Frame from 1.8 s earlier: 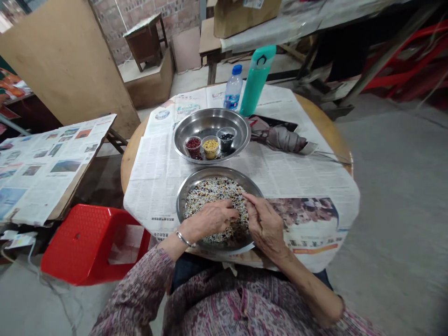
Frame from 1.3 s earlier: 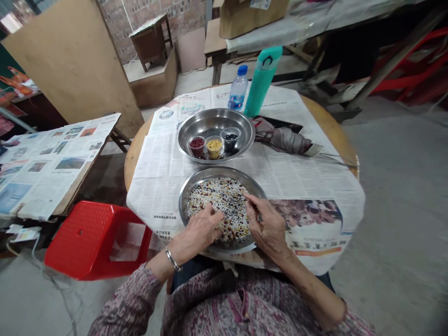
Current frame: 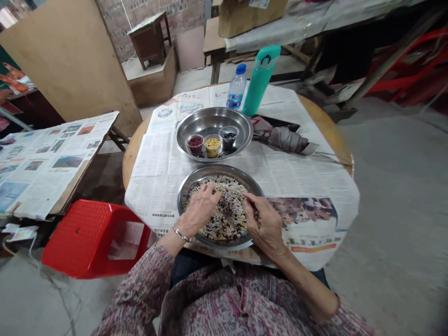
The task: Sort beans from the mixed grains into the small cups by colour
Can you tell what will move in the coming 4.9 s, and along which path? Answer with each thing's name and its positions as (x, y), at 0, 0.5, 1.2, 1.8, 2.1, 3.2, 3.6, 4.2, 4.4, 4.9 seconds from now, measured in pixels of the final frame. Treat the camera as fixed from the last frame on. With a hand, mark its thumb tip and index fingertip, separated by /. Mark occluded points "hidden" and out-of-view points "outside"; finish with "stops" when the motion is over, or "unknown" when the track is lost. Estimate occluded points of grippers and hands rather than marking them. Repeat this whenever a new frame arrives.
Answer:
left hand: (214, 200)/(220, 200) (205, 224)/(207, 225) (203, 224)/(203, 226) (203, 223)/(203, 224) (204, 227)/(199, 215) (208, 227)/(204, 222) (208, 228)/(204, 220) (208, 227)/(203, 220) (207, 227)/(202, 216) (205, 226)/(202, 215)
right hand: (247, 204)/(241, 193) (228, 199)/(224, 190) (221, 219)/(215, 219) (221, 190)/(216, 187) (201, 228)/(197, 224) (215, 189)/(210, 188) (208, 230)/(202, 229) (211, 186)/(207, 184) (197, 206)/(194, 202) (229, 202)/(224, 202)

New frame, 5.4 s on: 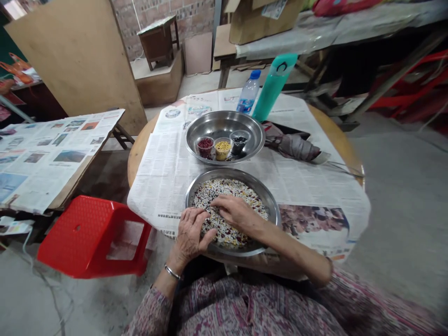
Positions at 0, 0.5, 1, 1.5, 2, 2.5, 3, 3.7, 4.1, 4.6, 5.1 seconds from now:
handful of black beans and white grains: hidden hidden hidden hidden (205, 209) (205, 212) (207, 212) (214, 208) (213, 209) (212, 211) (204, 209)
left hand: (213, 229)/(211, 217) (222, 222)/(220, 211) (233, 212)/(244, 208) (216, 203)/(223, 203) (206, 200)/(204, 197) (192, 202)/(205, 197) (199, 202)/(209, 199) (210, 195)/(218, 191) (201, 192)/(218, 188) (201, 194)/(219, 191) (195, 194)/(203, 199)
right hand: (220, 207)/(210, 208) (251, 210)/(238, 207) (253, 206)/(242, 202) (248, 208)/(240, 206) (232, 209)/(225, 206) (220, 210)/(214, 214) (223, 198)/(220, 197) (229, 196)/(230, 195) (230, 196)/(230, 195) (221, 209)/(213, 210) (235, 193)/(228, 194)

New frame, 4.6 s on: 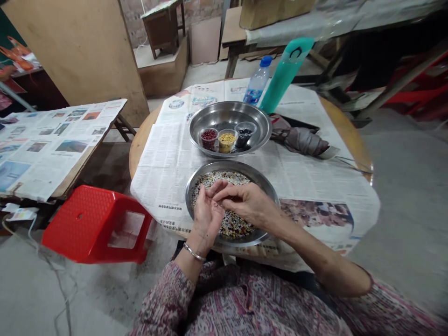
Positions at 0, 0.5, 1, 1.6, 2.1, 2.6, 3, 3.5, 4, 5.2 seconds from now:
handful of black beans and white grains: (214, 203) (205, 201) (205, 209) (204, 220) (204, 220) (205, 219) (207, 217) (209, 210) (205, 219) (211, 209)
left hand: (203, 185)/(222, 183) (197, 186)/(205, 190) (196, 197)/(200, 211) (199, 198)/(203, 209) (199, 198)/(202, 207) (201, 198)/(204, 206) (202, 198)/(204, 203) (204, 198)/(205, 199) (200, 198)/(202, 209) (205, 196)/(207, 194)
right hand: (222, 200)/(215, 201) (237, 185)/(230, 186) (225, 193)/(221, 194) (235, 211)/(236, 216) (225, 191)/(218, 190) (222, 195)/(217, 199) (221, 193)/(214, 198) (222, 187)/(219, 191) (222, 189)/(216, 190) (218, 198)/(210, 200)

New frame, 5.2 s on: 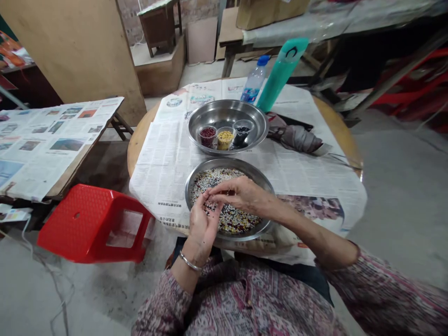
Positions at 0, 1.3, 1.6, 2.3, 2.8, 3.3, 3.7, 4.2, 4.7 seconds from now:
handful of black beans and white grains: (211, 205) (203, 213) (205, 209) (216, 195) (218, 192) (219, 193) (218, 194) (222, 200) (218, 200)
left hand: (205, 192)/(207, 191) (198, 196)/(201, 203) (199, 193)/(203, 197) (205, 181)/(211, 187) (205, 174)/(218, 166) (206, 172)/(224, 164) (203, 171)/(223, 159) (204, 173)/(233, 163) (201, 175)/(225, 163)
right hand: (218, 194)/(210, 196) (215, 198)/(210, 201) (221, 186)/(215, 188) (246, 179)/(240, 177) (253, 179)/(248, 178) (257, 181)/(253, 177) (252, 186)/(247, 179) (229, 190)/(229, 190) (235, 193)/(229, 192)

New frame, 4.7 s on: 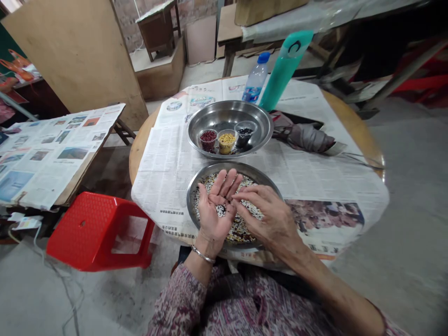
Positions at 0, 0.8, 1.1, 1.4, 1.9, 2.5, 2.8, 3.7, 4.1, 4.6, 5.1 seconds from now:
right hand: (237, 202)/(231, 201) (229, 220)/(223, 223) (230, 213)/(219, 211) (225, 215)/(215, 212) (233, 210)/(224, 209) (240, 210)/(229, 212) (237, 209)/(226, 209) (228, 218)/(216, 217) (229, 219)/(221, 222) (239, 207)/(232, 208) (236, 207)/(230, 209)

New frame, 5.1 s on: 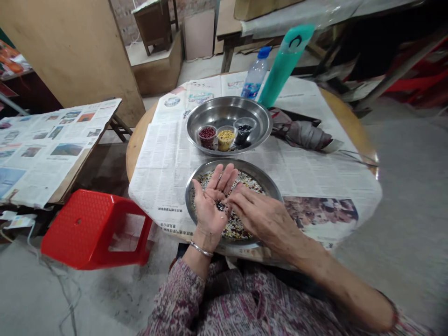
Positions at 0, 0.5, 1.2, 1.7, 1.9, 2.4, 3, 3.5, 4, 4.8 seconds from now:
left hand: (194, 179)/(222, 164) (194, 179)/(223, 164) (192, 179)/(219, 166) (196, 180)/(224, 168) (198, 180)/(223, 169) (194, 178)/(221, 166) (194, 177)/(220, 165) (193, 175)/(218, 163) (201, 174)/(205, 188) (230, 86)/(256, 87)
right hand: (235, 204)/(229, 206) (226, 210)/(223, 212) (243, 204)/(245, 210) (232, 209)/(217, 201) (229, 205)/(217, 201) (237, 208)/(227, 205) (237, 204)/(232, 207) (225, 210)/(218, 212) (245, 206)/(241, 208) (252, 204)/(241, 208)

